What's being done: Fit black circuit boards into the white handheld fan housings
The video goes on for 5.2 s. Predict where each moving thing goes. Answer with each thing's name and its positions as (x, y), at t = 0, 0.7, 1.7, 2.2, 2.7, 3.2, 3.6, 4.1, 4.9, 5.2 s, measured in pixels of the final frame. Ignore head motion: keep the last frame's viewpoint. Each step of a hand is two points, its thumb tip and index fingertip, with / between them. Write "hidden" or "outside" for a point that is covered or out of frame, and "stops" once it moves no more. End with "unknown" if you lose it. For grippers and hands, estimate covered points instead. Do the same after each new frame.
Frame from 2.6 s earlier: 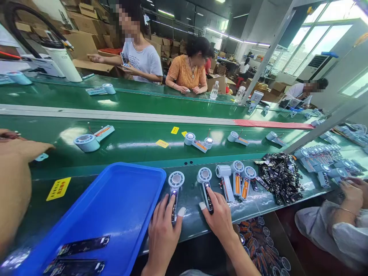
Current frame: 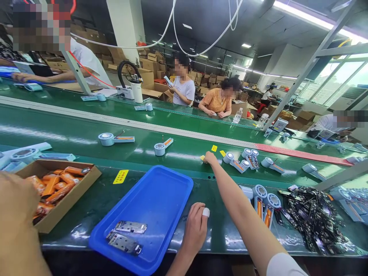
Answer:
left hand: (204, 210)/(210, 211) (204, 210)/(210, 211) (203, 211)/(209, 210) (203, 212)/(210, 211) (203, 211)/(210, 210) (203, 212)/(210, 211) (203, 212)/(209, 210) (204, 211)/(210, 210) (213, 164)/(210, 159) (209, 169)/(208, 164)

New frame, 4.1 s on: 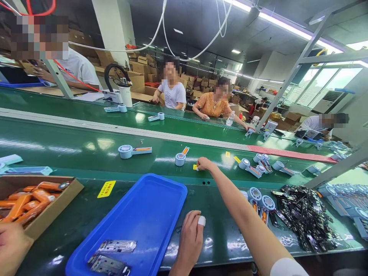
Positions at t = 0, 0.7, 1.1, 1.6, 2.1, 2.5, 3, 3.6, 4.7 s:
yellow label card: (195, 167) (205, 168) (204, 168) (206, 166) (199, 172) (191, 180) (198, 225) (189, 234) (186, 233)
black circuit board: (117, 246) (117, 246) (117, 246) (117, 246) (117, 246) (117, 246) (117, 246) (127, 233) (208, 231)
left hand: (198, 219)/(205, 217) (207, 168)/(204, 163) (204, 174)/(202, 168) (207, 173)/(205, 167) (209, 170)/(207, 166) (202, 228)/(208, 216) (166, 249)/(173, 236) (117, 238)/(119, 239) (211, 234)/(211, 230)
right hand: (194, 167)/(195, 165) (206, 157)/(207, 158) (217, 151)/(213, 158) (215, 151)/(211, 156) (209, 161)/(208, 165) (195, 183)/(191, 181) (220, 248)/(214, 237) (198, 247)/(190, 234) (243, 208)/(241, 207)

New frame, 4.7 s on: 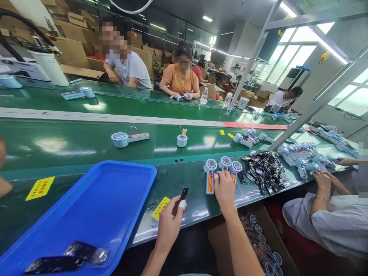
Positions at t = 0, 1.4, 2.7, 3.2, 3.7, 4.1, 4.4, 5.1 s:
white handheld fan housing: (210, 175) (210, 175) (187, 192) (187, 194) (186, 199) stops
white handheld fan housing: (225, 169) (201, 177) stops
black circuit board: (181, 199) (171, 198) (172, 202) (171, 202) (173, 205) (175, 206) (178, 204) (180, 204)
left hand: (184, 201)/(186, 198) (165, 206)/(173, 201) (180, 195)/(181, 199) (183, 195)/(182, 202) (179, 203)/(180, 208) (178, 206)/(180, 209) (176, 208)/(182, 208) (178, 210)/(187, 208)
right hand: (216, 174)/(214, 174) (210, 194)/(205, 189) (203, 192)/(195, 189) (186, 202)/(180, 202) (186, 203)/(180, 202) (185, 199)/(182, 204) (185, 199)/(183, 206) (188, 200)/(182, 201)

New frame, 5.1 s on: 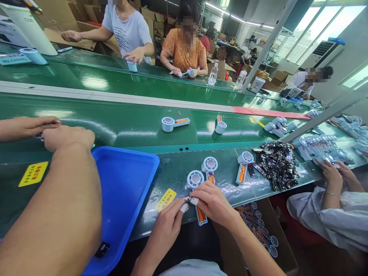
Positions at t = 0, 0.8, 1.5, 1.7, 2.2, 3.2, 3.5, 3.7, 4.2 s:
black circuit board: (186, 201) (173, 209) (180, 202) (181, 202) (179, 203) (181, 203) (179, 204) (180, 205) (183, 202)
left hand: (184, 207)/(193, 203) (175, 211)/(181, 201) (176, 210)/(181, 207) (183, 207)/(184, 208) (180, 206)/(179, 197) (183, 207)/(189, 202) (178, 211)/(182, 196) (176, 213)/(184, 196) (173, 214)/(186, 199)
right hand: (195, 197)/(189, 198) (208, 203)/(198, 199) (187, 207)/(181, 210) (188, 205)/(181, 208) (193, 199)/(186, 202) (192, 197)/(184, 202) (200, 199)/(194, 191) (203, 202)/(196, 196) (191, 197)/(186, 197)

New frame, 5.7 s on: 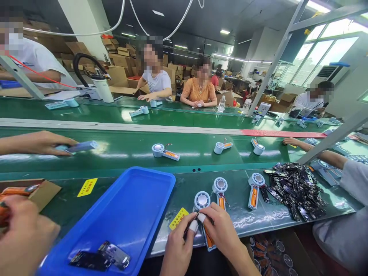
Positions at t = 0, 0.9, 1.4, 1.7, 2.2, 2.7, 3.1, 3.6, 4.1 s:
white handheld fan housing: (205, 215) (199, 221) (199, 215) (200, 213) (197, 211) (199, 220) (196, 218) (195, 213) (195, 212)
black circuit board: (194, 220) (206, 228) (216, 216) (218, 221) (215, 217) (207, 226) (209, 226) (199, 224) (200, 232)
left hand: (192, 227)/(198, 215) (202, 220)/(204, 215) (198, 215)/(200, 209) (205, 220)/(200, 207) (200, 214)/(196, 207) (197, 220)/(199, 213) (198, 220)/(196, 214) (197, 220)/(192, 208) (196, 218)/(194, 208)
right hand: (201, 214)/(196, 217) (203, 228)/(201, 234) (210, 220)/(210, 214) (212, 228)/(210, 215) (218, 225)/(213, 226) (202, 225)/(207, 253) (206, 234)/(205, 225) (205, 239)/(202, 211) (202, 250)/(198, 215)

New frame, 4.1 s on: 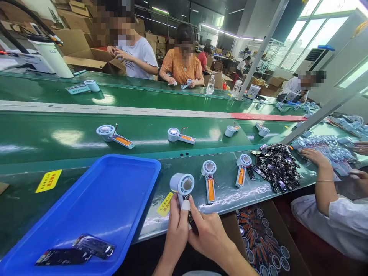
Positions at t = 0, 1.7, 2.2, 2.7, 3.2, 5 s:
white handheld fan housing: (184, 195) (191, 184) stops
white handheld fan housing: (209, 179) (211, 191) (210, 196) (209, 197) stops
black circuit board: (189, 213) (186, 192) stops
black circuit board: (94, 246) hidden (188, 208) (199, 209) (188, 209) (196, 206)
right hand: (192, 228)/(187, 197) (212, 190)/(208, 192) (217, 204)/(210, 199) (214, 195)/(210, 198) (207, 195)/(205, 201) (205, 205)/(198, 206)

